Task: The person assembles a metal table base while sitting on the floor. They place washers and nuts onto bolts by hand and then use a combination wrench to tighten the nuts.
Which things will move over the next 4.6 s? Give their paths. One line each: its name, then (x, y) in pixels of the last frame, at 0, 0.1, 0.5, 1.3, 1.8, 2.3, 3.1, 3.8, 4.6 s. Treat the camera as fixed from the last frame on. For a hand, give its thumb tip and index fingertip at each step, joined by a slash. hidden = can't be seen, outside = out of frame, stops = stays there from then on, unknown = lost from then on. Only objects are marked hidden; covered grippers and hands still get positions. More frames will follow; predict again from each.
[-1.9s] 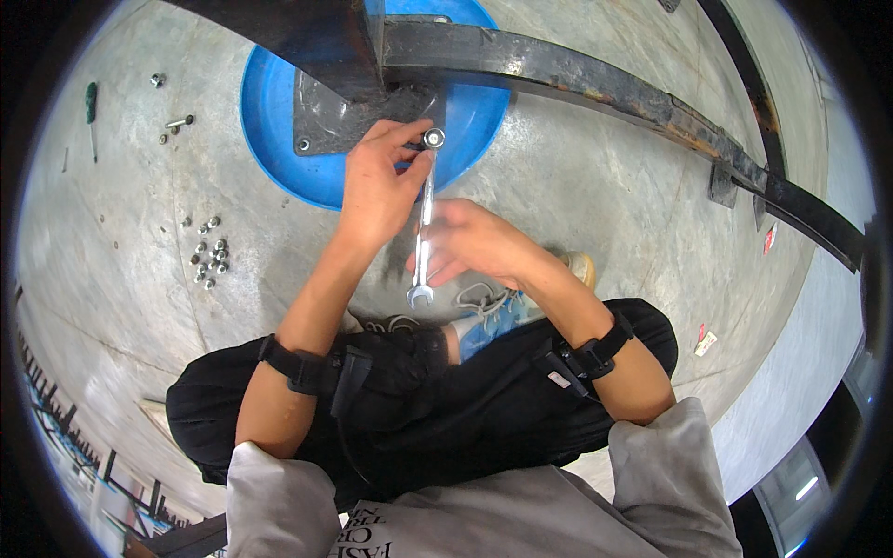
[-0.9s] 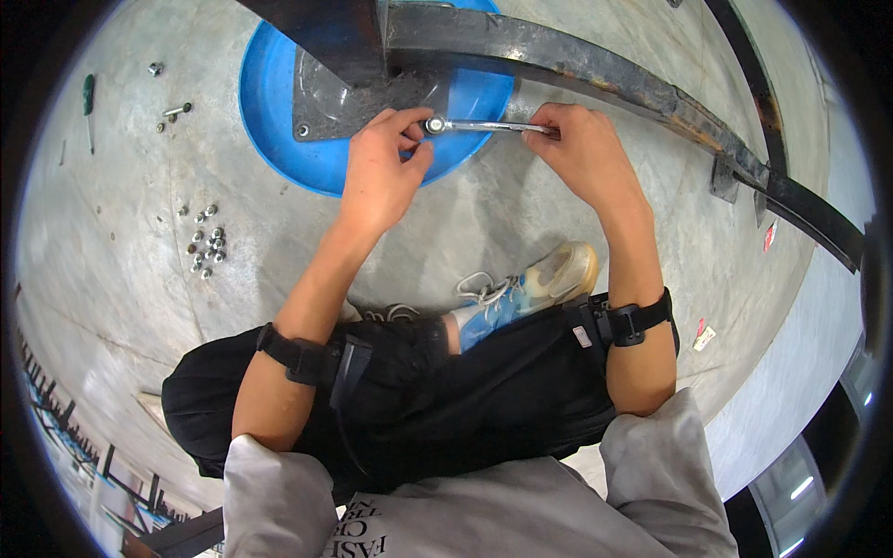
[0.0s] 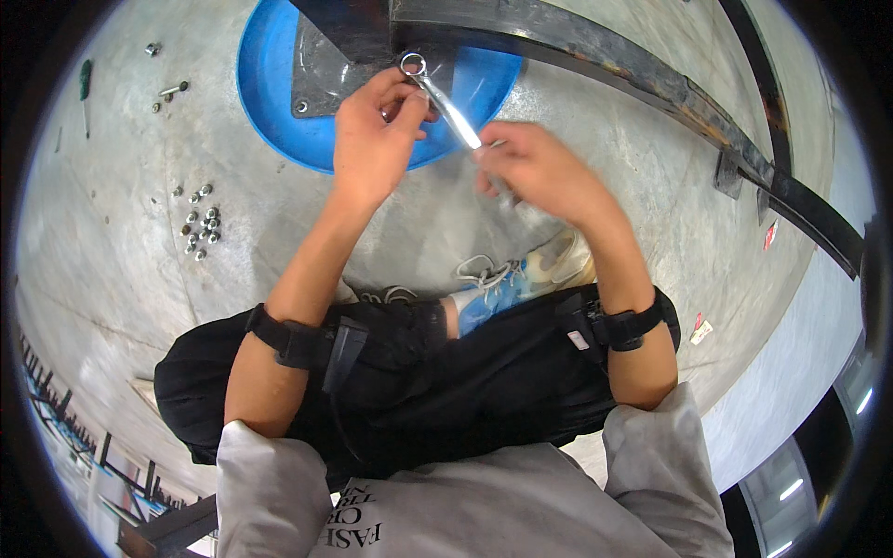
silver combination wrench: (467, 135) (441, 161) (417, 188) (421, 182) (421, 183) (472, 178) (510, 111) (508, 111) (434, 182)
left hand: (428, 100)/(425, 80) (425, 103)/(420, 81) (440, 117)/(421, 99) (437, 118)/(425, 120) (439, 118)/(427, 119) (443, 127)/(437, 125) (432, 122)/(425, 98) (436, 120)/(433, 95) (438, 114)/(428, 93)
right hand: (484, 153)/(487, 162) (439, 193)/(434, 191) (410, 209)/(400, 207) (413, 201)/(404, 201) (414, 201)/(408, 201) (462, 189)/(475, 204) (533, 127)/(544, 119) (521, 123)/(548, 127) (428, 184)/(429, 192)

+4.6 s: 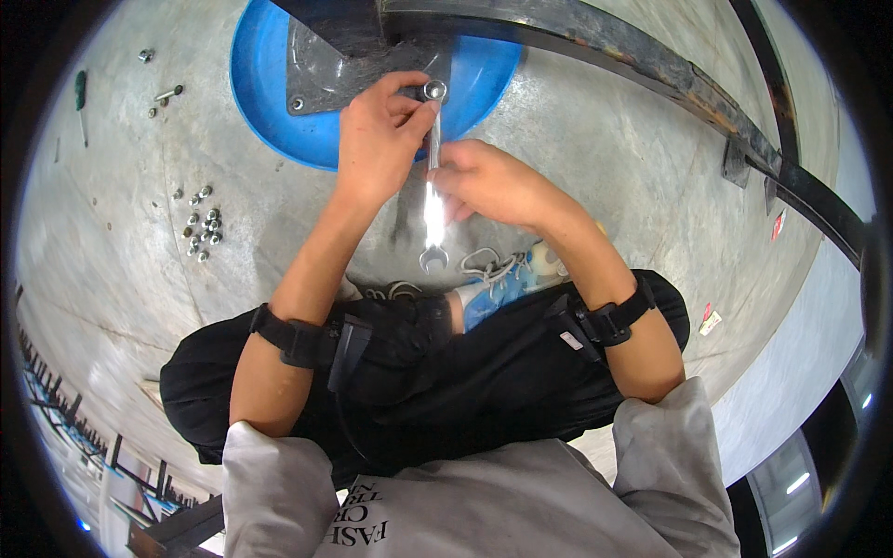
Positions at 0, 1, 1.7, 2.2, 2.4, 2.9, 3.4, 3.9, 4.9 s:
silver combination wrench: (434, 176) (467, 171) (506, 96) (507, 86) (509, 90) (438, 178) (440, 173) (441, 178) (453, 179)
right hand: (428, 178)/(430, 186) (458, 170)/(461, 184) (535, 107)/(535, 98) (537, 98)/(538, 87) (537, 109)/(541, 98) (439, 176)/(440, 182) (436, 171)/(440, 186) (437, 176)/(441, 191) (439, 174)/(459, 190)

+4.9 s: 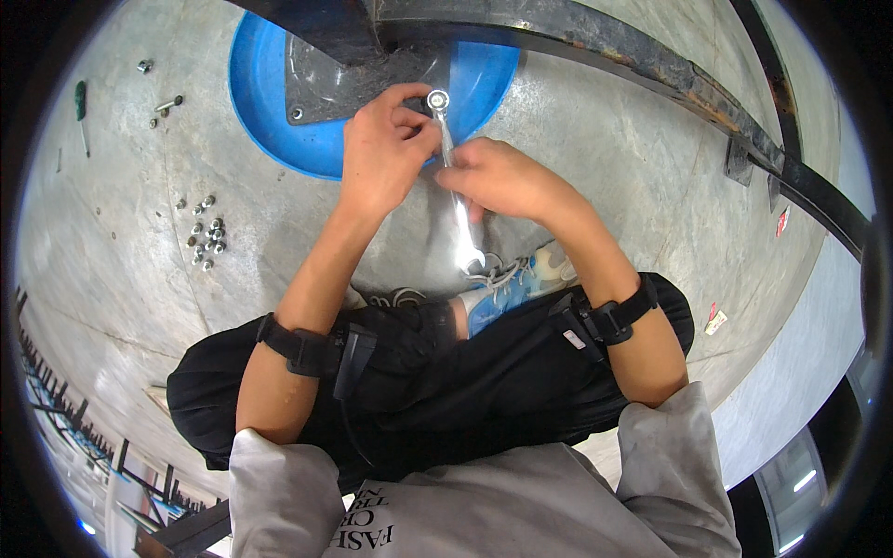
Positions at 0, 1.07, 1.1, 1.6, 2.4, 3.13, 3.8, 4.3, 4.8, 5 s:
silver combination wrench: (455, 186) (501, 153) (501, 153) (498, 154) (507, 148) (475, 118) (505, 93) (537, 122) hidden hidden
silver hex bolt: (438, 100) (439, 101) (439, 101) (437, 100) (441, 100) (440, 99) (438, 100) (420, 94) (402, 90) (400, 88)
left hand: (432, 129)/(430, 101) (435, 128)/(427, 95) (435, 127)/(428, 95) (434, 129)/(428, 96) (439, 129)/(435, 102) (435, 128)/(431, 98) (431, 126)/(428, 103) (423, 115)/(417, 92) (411, 96)/(387, 89) (411, 86)/(369, 90)
right hand: (441, 181)/(461, 196) (501, 167)/(514, 162) (501, 168)/(514, 163) (484, 149)/(492, 162) (486, 134)/(493, 153) (489, 128)/(497, 136) (526, 105)/(523, 88) (570, 124)/(573, 114) unknown

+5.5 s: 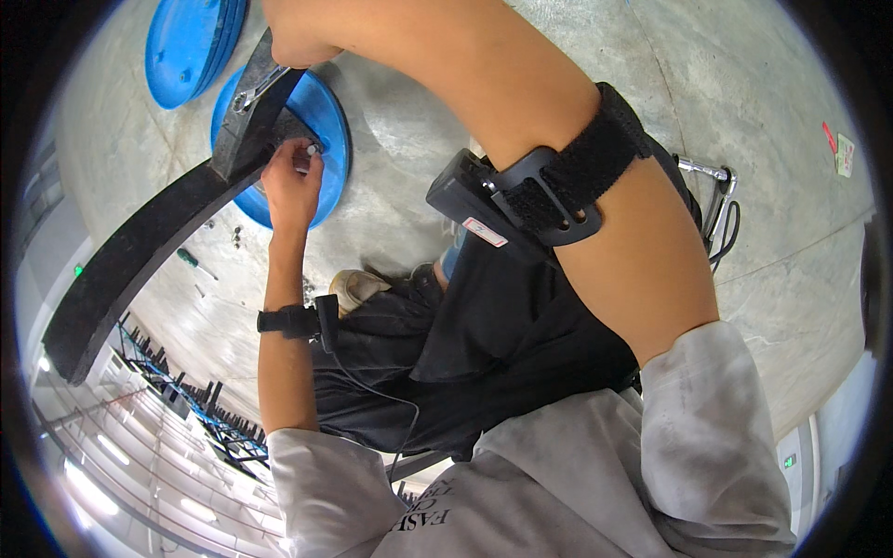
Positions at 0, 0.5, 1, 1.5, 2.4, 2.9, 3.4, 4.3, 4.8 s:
silver combination wrench: hidden hidden hidden hidden hidden (350, 105) (366, 133) (369, 131) (368, 139)
left hand: (317, 153)/(311, 147) (320, 151)/(308, 149) (316, 153)/(308, 146) (321, 154)/(310, 143) (310, 159)/(312, 145) (277, 259)/(281, 244) (289, 270)/(290, 272) (271, 244)/(276, 246) (304, 198)/(317, 208)

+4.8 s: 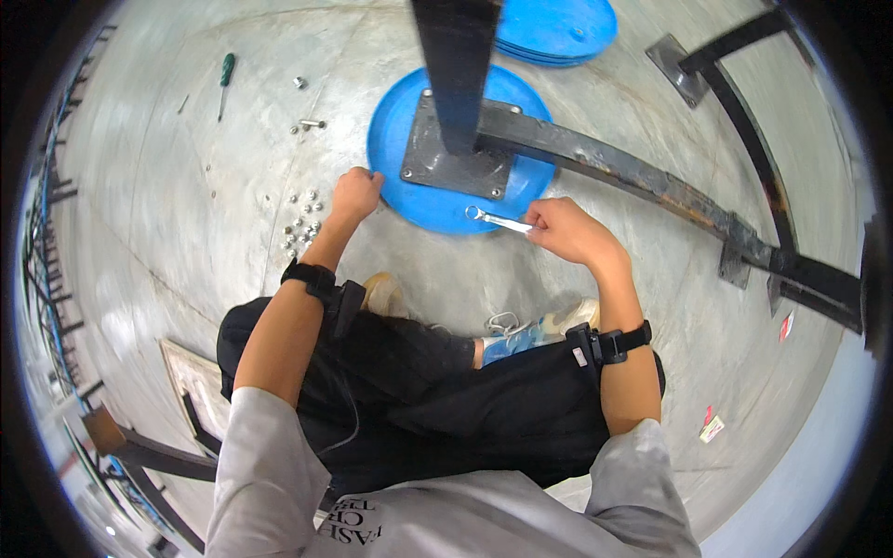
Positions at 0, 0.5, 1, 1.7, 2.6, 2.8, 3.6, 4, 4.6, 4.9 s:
silver combination wrench: (518, 226) (637, 213) (713, 409) (687, 347) (568, 172) (563, 175) (553, 184) stops
left hand: (381, 175)/(370, 191) (414, 228)/(402, 246) (607, 148)/outside (524, 101)/(483, 68) (482, 136)/(420, 94) (485, 127)/(456, 93) (454, 138)/(415, 84) (402, 198)/(328, 147) (486, 284)/(483, 246) (522, 279)/(548, 249)
right hand: (533, 236)/(534, 230) (645, 241)/(637, 229) (708, 431)/(713, 410) (681, 362)/(681, 347) (574, 175)/(574, 181) (566, 181)/(566, 187) (557, 197)/(555, 208) (563, 200)/(561, 207) (566, 202)/(566, 215) (560, 201)/(562, 208)

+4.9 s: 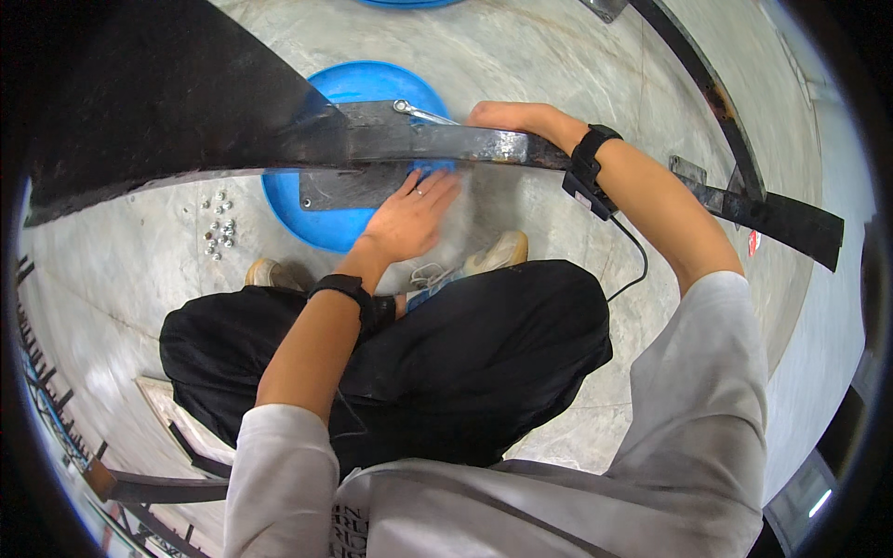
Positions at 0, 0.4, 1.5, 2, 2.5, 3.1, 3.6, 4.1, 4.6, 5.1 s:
silver combination wrench: (452, 123) (448, 127) (431, 71) (438, 73) (411, 50) (449, 120) (449, 115) (406, 69) (353, 70) (358, 66)
left hand: (436, 230)/(456, 192) (432, 231)/(451, 198) (426, 229)/(441, 193) (432, 223)/(448, 185) (428, 222)/(444, 186) (430, 219)/(448, 184) (430, 220)/(451, 183) (414, 227)/(440, 188) (423, 215)/(447, 188) (424, 213)/(447, 186)
right hand: (461, 140)/(467, 146) (448, 138)/(468, 143) (440, 80)/(448, 52) (450, 84)/(457, 68) (426, 54)/(437, 57) (461, 124)/(474, 138) (449, 120)/(480, 130) (418, 73)/(421, 48) (360, 59)/(331, 58) (358, 51)/(351, 48)

